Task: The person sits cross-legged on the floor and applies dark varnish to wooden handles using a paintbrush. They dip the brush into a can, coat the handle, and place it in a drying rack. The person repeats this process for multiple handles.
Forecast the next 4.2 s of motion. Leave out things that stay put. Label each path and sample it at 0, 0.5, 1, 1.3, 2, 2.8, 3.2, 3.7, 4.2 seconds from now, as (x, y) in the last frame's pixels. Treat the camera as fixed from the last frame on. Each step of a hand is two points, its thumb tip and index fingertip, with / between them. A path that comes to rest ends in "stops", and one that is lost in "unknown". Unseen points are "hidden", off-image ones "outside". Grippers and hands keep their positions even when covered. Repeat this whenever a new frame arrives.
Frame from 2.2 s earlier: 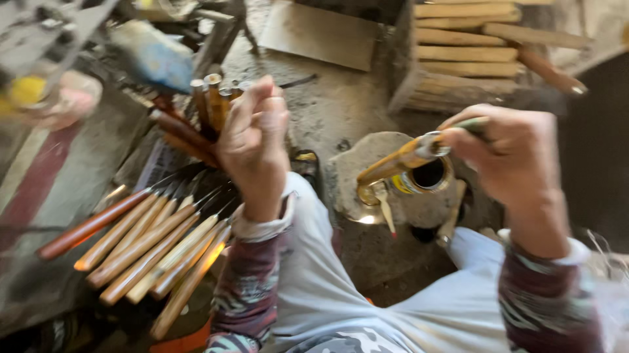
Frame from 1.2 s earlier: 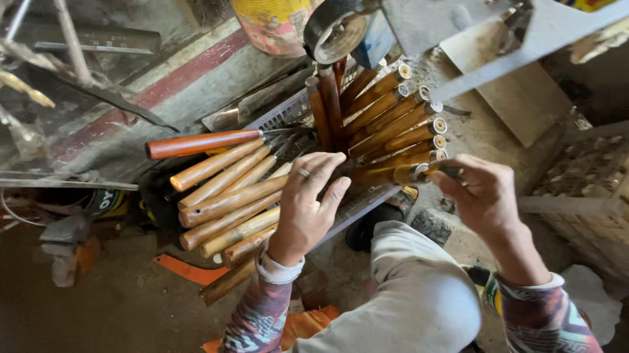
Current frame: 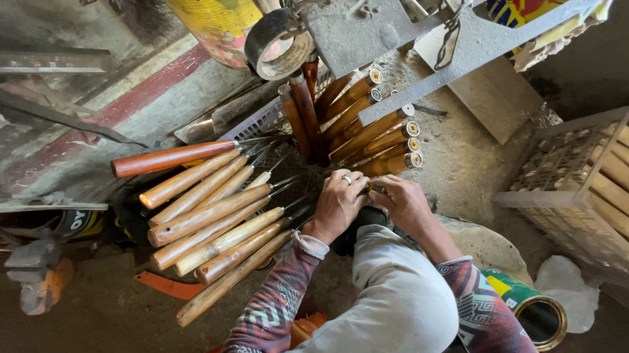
varnished wooden handle with metal ferrule: (366, 188) (367, 189) (368, 190) (372, 193) (374, 193) (377, 193) (371, 198) (333, 201) (328, 198)
small green-handled screwdriver: (378, 189) (381, 189) (383, 189) (385, 189) (443, 238) (433, 261) (436, 266) (435, 262) (430, 267)
left hand: (366, 198)/(366, 179) (365, 198)/(368, 178) (369, 198)/(371, 185) (369, 197)/(369, 181) (377, 199)/(374, 182) (377, 199)/(369, 184) (368, 194)/(364, 191) (291, 182)/(295, 177) (281, 190)/(291, 181)
right hand: (371, 196)/(371, 183) (372, 197)/(372, 186) (373, 195)/(373, 189) (386, 182)/(382, 181) (451, 240)/(443, 234) (433, 260)/(426, 254) (437, 265)/(429, 259) (435, 265)/(429, 257) (431, 267)/(425, 259)

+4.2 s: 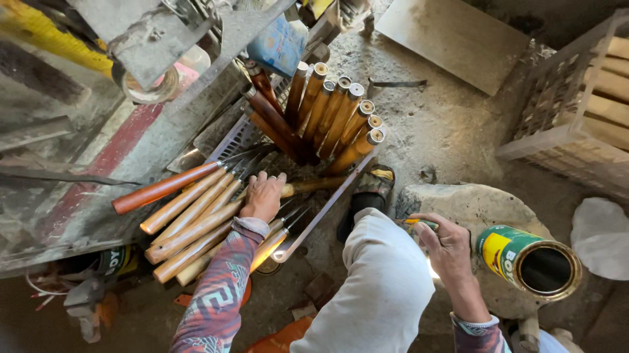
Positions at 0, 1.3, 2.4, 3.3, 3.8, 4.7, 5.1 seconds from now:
varnished wooden handle with metal ferrule: (314, 184) hidden (351, 166) stops
small green-handled screwdriver: (419, 223) (376, 174) (385, 181) (442, 212) (554, 299) (587, 275) (582, 268)
left hand: (274, 190)/(281, 179) (341, 172)/(338, 165) (332, 164)/(342, 141) (439, 236)/(470, 190) (527, 289)/(603, 276) (592, 292)/(604, 273) (592, 284)/(601, 264)
right hand: (419, 223)/(413, 217) (381, 178)/(380, 169) (388, 189)/(389, 179) (439, 216)/(436, 204) (533, 289)/(551, 285) (459, 319)/(491, 315) (488, 311)/(501, 307)

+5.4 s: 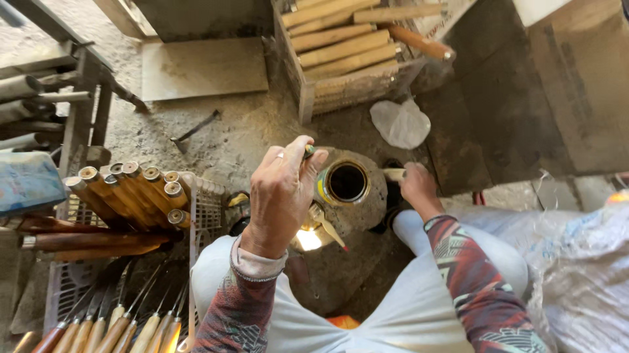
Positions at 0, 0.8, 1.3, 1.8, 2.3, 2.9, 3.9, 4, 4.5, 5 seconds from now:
small green-handled screwdriver: (309, 151) (311, 142) (294, 141) (287, 136) (287, 134) (290, 133) (282, 127) (280, 128) (286, 136) (289, 111)
pale wooden handle with metal ferrule: (395, 175) (398, 121) (312, 128) (302, 138) (308, 148) (306, 158) (304, 137) (304, 135) (302, 124) (288, 105)
long reddish wooden handle: (420, 42) (420, 42) (420, 42) (420, 42) (420, 42) (420, 42) (420, 42) (420, 42) (403, 56) (410, 68)
left hand: (324, 154)/(311, 139) (325, 142)/(316, 127) (316, 143)/(298, 125) (304, 136)/(289, 119) (305, 136)/(290, 120) (305, 135)/(294, 124) (297, 126)/(289, 116) (296, 127)/(287, 117) (303, 130)/(292, 118) (304, 117)/(297, 104)
right hand: (400, 178)/(405, 167) (389, 125)/(402, 110) (314, 141)/(310, 114) (297, 148)/(295, 124) (292, 152)/(289, 131) (295, 162)/(295, 141) (341, 133)/(337, 110) (367, 99)/(366, 89) (418, 72)/(419, 67) (434, 109)/(417, 108)

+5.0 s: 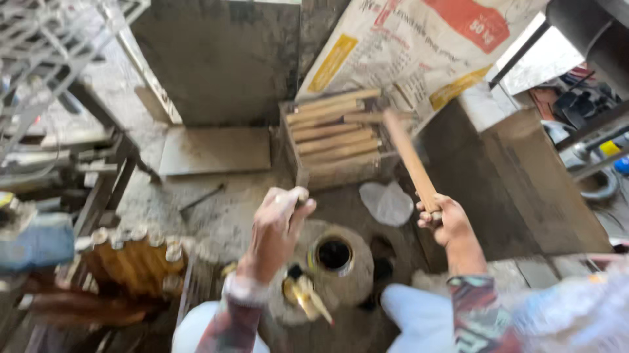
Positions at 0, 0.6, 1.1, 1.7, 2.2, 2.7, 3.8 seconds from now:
small green-handled screwdriver: (300, 199) (309, 215) (309, 216) (310, 216) (311, 218) (313, 221) (318, 219)
long reddish wooden handle: (411, 162) (335, 249) (306, 266) (326, 266) (313, 300) (314, 334) outside
left hand: (311, 205)/(307, 195) (322, 219)/(316, 211) (323, 217)/(320, 209) (321, 221)/(317, 216) (322, 221)/(315, 211) (325, 222)/(321, 209) (329, 222)/(323, 216)
right hand: (435, 197)/(420, 193) (384, 278)/(391, 235) (385, 275)/(384, 227) (392, 278)/(398, 230) (387, 279)/(387, 232) (389, 283)/(387, 235) (388, 287)/(386, 240)

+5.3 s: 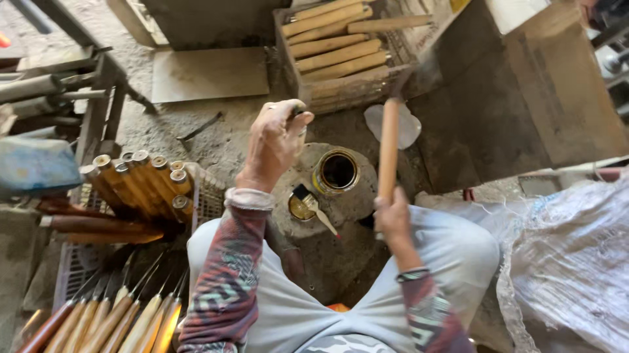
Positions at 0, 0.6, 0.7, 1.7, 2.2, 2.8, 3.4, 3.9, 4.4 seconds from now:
small green-handled screwdriver: (298, 111) (292, 110) (289, 109) (292, 102) (295, 102) (343, 81) (361, 128) (353, 146) (351, 144)
long reddish wooden handle: (388, 157) (383, 165) (380, 154) (324, 135) (335, 133) stops
paintbrush with red-tipped handle: (316, 210) (316, 210) (316, 210) (316, 210) (316, 210) (316, 210) (322, 226) (326, 221) (327, 216)
left hand: (309, 118)/(303, 111) (300, 113)/(294, 101) (297, 114)/(292, 103) (300, 106)/(293, 94) (301, 109)/(296, 100) (354, 92)/(341, 74) (373, 134)/(365, 124) (359, 151)/(355, 139) (357, 151)/(352, 141)
right hand: (378, 196)/(384, 195) (379, 182)/(382, 176) (382, 167)/(381, 165) (317, 138)/(311, 136) (341, 128)/(337, 128) (324, 237)/(336, 215) (326, 238)/(333, 218) (332, 237)/(334, 233) (334, 231)/(329, 224)

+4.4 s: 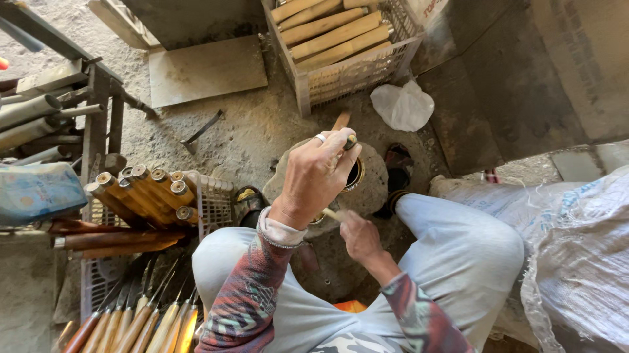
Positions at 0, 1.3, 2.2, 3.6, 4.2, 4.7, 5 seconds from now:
small green-handled screwdriver: (350, 141) (324, 131) (330, 133) (327, 129) (333, 132) (330, 138) (334, 139)
paintbrush with red-tipped handle: (333, 214) (348, 173) (367, 174) (346, 177) (378, 171) (355, 182) (347, 181)
left hand: (358, 148)/(351, 138) (335, 134)/(326, 121) (345, 140)/(337, 125) (344, 135)/(331, 115) (344, 140)/(339, 121) (345, 143)/(334, 124) (351, 146)/(337, 130)
right hand: (343, 224)/(337, 217) (357, 172)/(352, 169) (389, 174)/(376, 167) (351, 174)/(351, 171) (401, 165)/(387, 159) (369, 177)/(365, 174) (345, 179)/(347, 175)

